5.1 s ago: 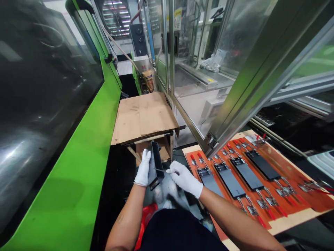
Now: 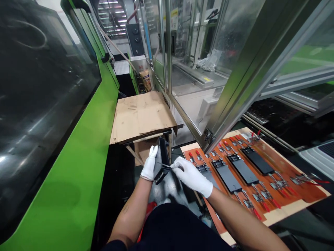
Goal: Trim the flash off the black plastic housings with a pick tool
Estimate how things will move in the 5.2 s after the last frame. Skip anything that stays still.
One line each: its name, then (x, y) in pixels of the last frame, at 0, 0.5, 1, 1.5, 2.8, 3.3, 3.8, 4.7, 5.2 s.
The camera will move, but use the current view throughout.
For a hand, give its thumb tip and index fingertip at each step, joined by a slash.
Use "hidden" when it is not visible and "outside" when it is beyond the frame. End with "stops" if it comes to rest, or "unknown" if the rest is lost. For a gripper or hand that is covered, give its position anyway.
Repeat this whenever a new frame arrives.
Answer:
black plastic housing: hidden (160, 156) (163, 162) (168, 169) (182, 182) (175, 175) (180, 176) (176, 171) (172, 168)
thin metal pick tool: (168, 166) (169, 164) (172, 156) (169, 155) (183, 155) hidden hidden (175, 156) (179, 152)
right hand: (174, 169)/(175, 172) (174, 167)/(176, 173) (174, 162)/(172, 164) (169, 154)/(169, 159) (183, 162)/(183, 170) unknown

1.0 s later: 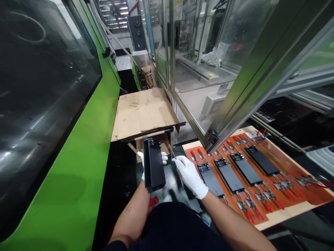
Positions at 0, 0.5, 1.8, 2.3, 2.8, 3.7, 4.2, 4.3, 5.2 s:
black plastic housing: (164, 161) (169, 168) (183, 181) (176, 174) (181, 175) (177, 170) (173, 168) (169, 166) (158, 148)
thin metal pick tool: (173, 155) (170, 154) (184, 155) hidden hidden (177, 156) (181, 152) (182, 151) (182, 164)
right hand: (175, 161)/(173, 163) (170, 153)/(170, 158) (184, 162)/(185, 169) unknown

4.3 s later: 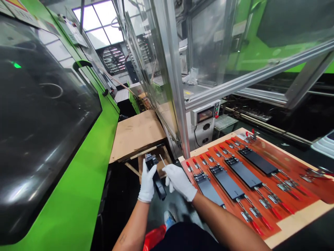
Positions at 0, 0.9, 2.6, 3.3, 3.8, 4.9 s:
black plastic housing: (156, 177) (144, 162) (127, 172) (138, 159) (133, 160) (131, 160)
thin metal pick tool: (163, 161) (167, 174) hidden (163, 172) (159, 174) (163, 170)
left hand: (156, 164)/(150, 158) (152, 168)/(135, 154) (114, 165)/(126, 159) (118, 150)/(136, 139) (110, 152)/(128, 140) (106, 153)/(124, 140)
right hand: (160, 169)/(162, 174) (169, 176)/(170, 183) (156, 159)/(158, 162) (168, 174)/(168, 184) (165, 178)/(161, 185) (170, 173)/(164, 171)

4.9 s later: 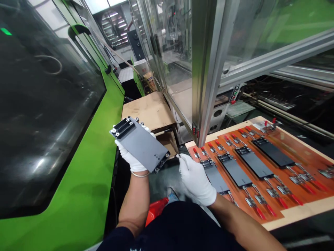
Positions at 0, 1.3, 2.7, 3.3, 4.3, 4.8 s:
thin metal pick tool: (174, 157) (169, 159) (160, 167) (162, 166) (167, 159) (166, 162)
left hand: (114, 137)/(133, 123) (115, 138)/(133, 123) (119, 137)/(136, 122) (120, 134)/(136, 121) unknown
right hand: (181, 160)/(174, 157) (177, 163)/(170, 164) (169, 173)/(163, 173) (171, 168)/(164, 173) (180, 164)/(171, 167) (179, 165)/(169, 170)

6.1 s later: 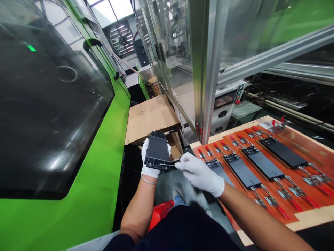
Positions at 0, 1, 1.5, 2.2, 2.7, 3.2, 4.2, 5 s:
black plastic housing: (158, 151) (161, 149) (165, 147) (167, 145) (169, 145) (170, 143) (163, 142) (146, 142)
thin metal pick tool: (170, 165) (175, 159) (172, 163) (175, 157) (174, 150) (175, 151) hidden (180, 157)
left hand: (149, 140)/(160, 141) (152, 138)/(164, 138) (156, 136)/(169, 138) (157, 134)/(169, 136) (158, 134)/(171, 137) (159, 133)/(172, 136) (163, 131)/(159, 126) (128, 136)/(142, 124)
right hand: (182, 168)/(174, 172) (187, 166)/(177, 167) (183, 163)/(174, 165) (186, 160)/(177, 162) (184, 157)/(175, 158) (185, 156)/(177, 158) (186, 167)/(182, 171) (195, 164)/(188, 168)

